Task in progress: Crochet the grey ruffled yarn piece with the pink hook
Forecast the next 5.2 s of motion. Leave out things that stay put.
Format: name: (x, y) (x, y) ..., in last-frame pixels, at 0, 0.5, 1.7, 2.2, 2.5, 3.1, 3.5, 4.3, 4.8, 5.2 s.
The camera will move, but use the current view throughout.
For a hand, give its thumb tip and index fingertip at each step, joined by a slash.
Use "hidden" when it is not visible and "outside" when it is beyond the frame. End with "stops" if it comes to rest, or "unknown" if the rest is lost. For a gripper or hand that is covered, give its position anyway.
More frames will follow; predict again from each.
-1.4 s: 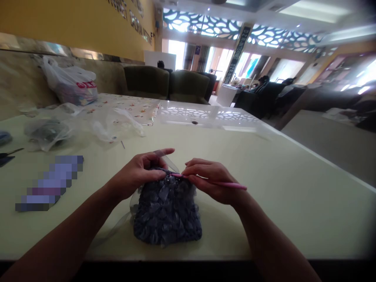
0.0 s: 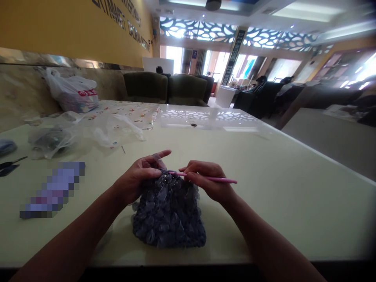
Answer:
pink crochet hook: (203, 177) (204, 177) (199, 189) (194, 187) (207, 177) (203, 178) (200, 177) (201, 183) (199, 187) (201, 190)
grey ruffled crochet piece: (168, 211) (181, 210) (166, 224) (181, 219) (184, 208) (181, 217) (181, 214) (186, 213) (184, 212) (187, 218)
left hand: (163, 172)/(170, 153) (174, 180)/(181, 168) (163, 175)/(170, 149) (181, 182)/(185, 169) (167, 163)/(168, 153) (155, 152)/(172, 160) (150, 148)/(166, 151) (167, 152)/(181, 156) (182, 188)/(186, 180) (174, 192)/(181, 190)
right hand: (187, 175)/(188, 183) (189, 169)/(189, 177) (181, 182)/(181, 186) (178, 178)/(180, 182) (192, 167)/(190, 173) (188, 169)/(186, 175) (186, 170)/(184, 175) (188, 174)/(185, 176) (183, 183)/(179, 181) (183, 191)/(180, 198)

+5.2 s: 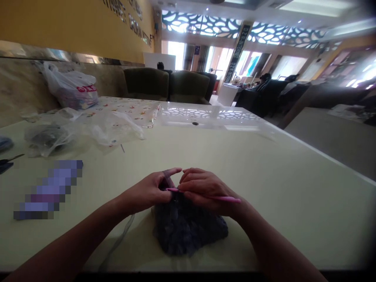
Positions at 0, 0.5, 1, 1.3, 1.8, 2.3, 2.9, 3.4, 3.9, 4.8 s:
pink crochet hook: (203, 195) (201, 207) (200, 205) (197, 197) (201, 189) (207, 189) (208, 204) (201, 206) (195, 200) (197, 197)
grey ruffled crochet piece: (188, 224) (190, 224) (190, 228) (187, 220) (184, 209) (191, 208) (187, 232) (182, 225) (181, 222) (185, 224)
left hand: (174, 196)/(182, 193) (171, 193)/(173, 196) (168, 196)/(170, 199) (172, 184)/(175, 170) (151, 153)/(162, 152) (171, 162)/(175, 145) (174, 203)/(182, 164) (171, 191)/(177, 186) (172, 187)/(179, 164) (173, 187)/(180, 163)
right hand: (184, 196)/(180, 203) (184, 195)/(184, 203) (183, 199)/(184, 205) (181, 188)/(176, 187) (188, 178)/(179, 171) (193, 176)/(184, 166) (186, 201)/(179, 200) (188, 193)/(185, 198) (182, 193)/(183, 198) (181, 193)/(182, 192)

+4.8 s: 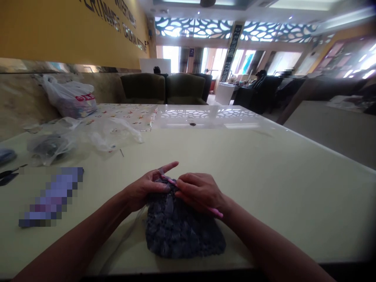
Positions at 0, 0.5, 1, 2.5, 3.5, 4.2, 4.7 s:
pink crochet hook: (193, 197) (196, 178) (202, 181) (194, 193) (203, 186) (193, 204) (200, 196)
grey ruffled crochet piece: (182, 223) (177, 220) (185, 215) (188, 232) (180, 223) (180, 215) (180, 229)
left hand: (170, 188)/(177, 164) (173, 187)/(178, 170) (165, 169)/(171, 160) (183, 192)/(189, 179) (167, 192)/(173, 156) (172, 182)/(166, 151) (164, 189)/(170, 155)
right hand: (177, 193)/(179, 192) (182, 178)/(183, 186) (187, 173)/(187, 180) (179, 185)/(180, 186) (188, 185)/(184, 191) (182, 184)/(186, 195) (182, 194)/(182, 196)

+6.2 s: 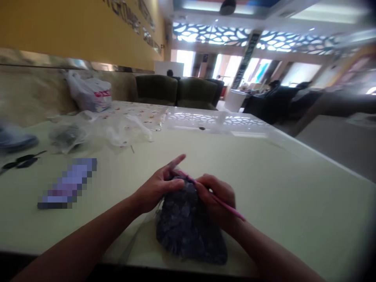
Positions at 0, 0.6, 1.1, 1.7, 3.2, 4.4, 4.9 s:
pink crochet hook: (210, 194) (203, 206) (220, 192) (221, 190) (212, 194) (214, 208) (198, 206)
grey ruffled crochet piece: (189, 223) (198, 232) (179, 229) (197, 225) (203, 230) (197, 229) (195, 226)
left hand: (188, 182)/(186, 156) (193, 190)/(195, 170) (176, 184)/(188, 166) (181, 172)/(191, 168) (191, 200)/(196, 176) (182, 195)/(189, 190) (187, 188)/(191, 175)
right hand: (196, 184)/(196, 191) (193, 191)/(193, 196) (203, 184)/(203, 197) (204, 179)/(202, 181) (195, 187)/(192, 184) (197, 198)/(198, 205) (190, 192)/(193, 199)

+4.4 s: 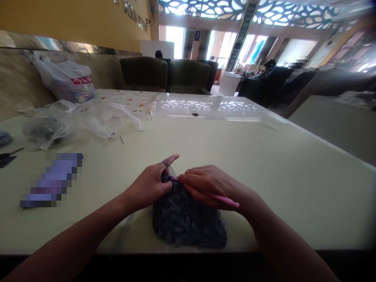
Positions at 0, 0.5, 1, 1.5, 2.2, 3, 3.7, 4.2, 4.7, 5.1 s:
pink crochet hook: (205, 193) (190, 193) (197, 187) (206, 170) (205, 182) (202, 192) (208, 184) (208, 185) (204, 188) (200, 191)
grey ruffled crochet piece: (188, 215) (187, 212) (192, 212) (186, 209) (189, 207) (176, 218) (177, 230) (179, 232) (182, 235) (181, 230)
left hand: (173, 183)/(180, 177) (178, 176)/(182, 163) (176, 180)/(184, 159) (175, 178)/(182, 159) (170, 160)/(171, 142) (168, 174)/(169, 140) (171, 181)/(172, 140) (174, 185)/(172, 141) (175, 187)/(175, 144) (176, 183)/(171, 141)
right hand: (187, 185)/(189, 191) (182, 180)/(184, 186) (180, 183)/(184, 181) (189, 168)/(189, 178) (186, 172)/(186, 177) (183, 184)/(186, 186) (191, 178)/(190, 189) (188, 179)/(190, 190) unknown

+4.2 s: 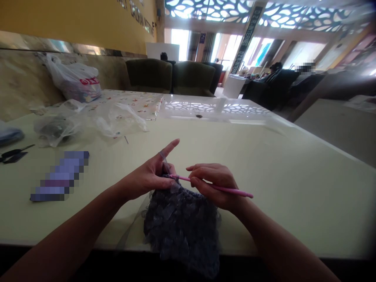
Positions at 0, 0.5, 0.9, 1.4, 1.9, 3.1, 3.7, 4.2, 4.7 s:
pink crochet hook: (211, 186) (207, 188) (203, 191) (207, 182) (197, 190) (201, 179) (208, 183) (207, 182) (197, 177)
grey ruffled crochet piece: (182, 230) (184, 233) (183, 228) (182, 222) (187, 228) (191, 215) stops
left hand: (177, 184)/(176, 142) (179, 186)/(179, 145) (179, 182)/(176, 142) (167, 177)/(176, 144) (175, 183)/(180, 147) (179, 165)/(178, 169) (178, 161)/(175, 164) (177, 162)/(177, 166) (176, 161)/(180, 168)

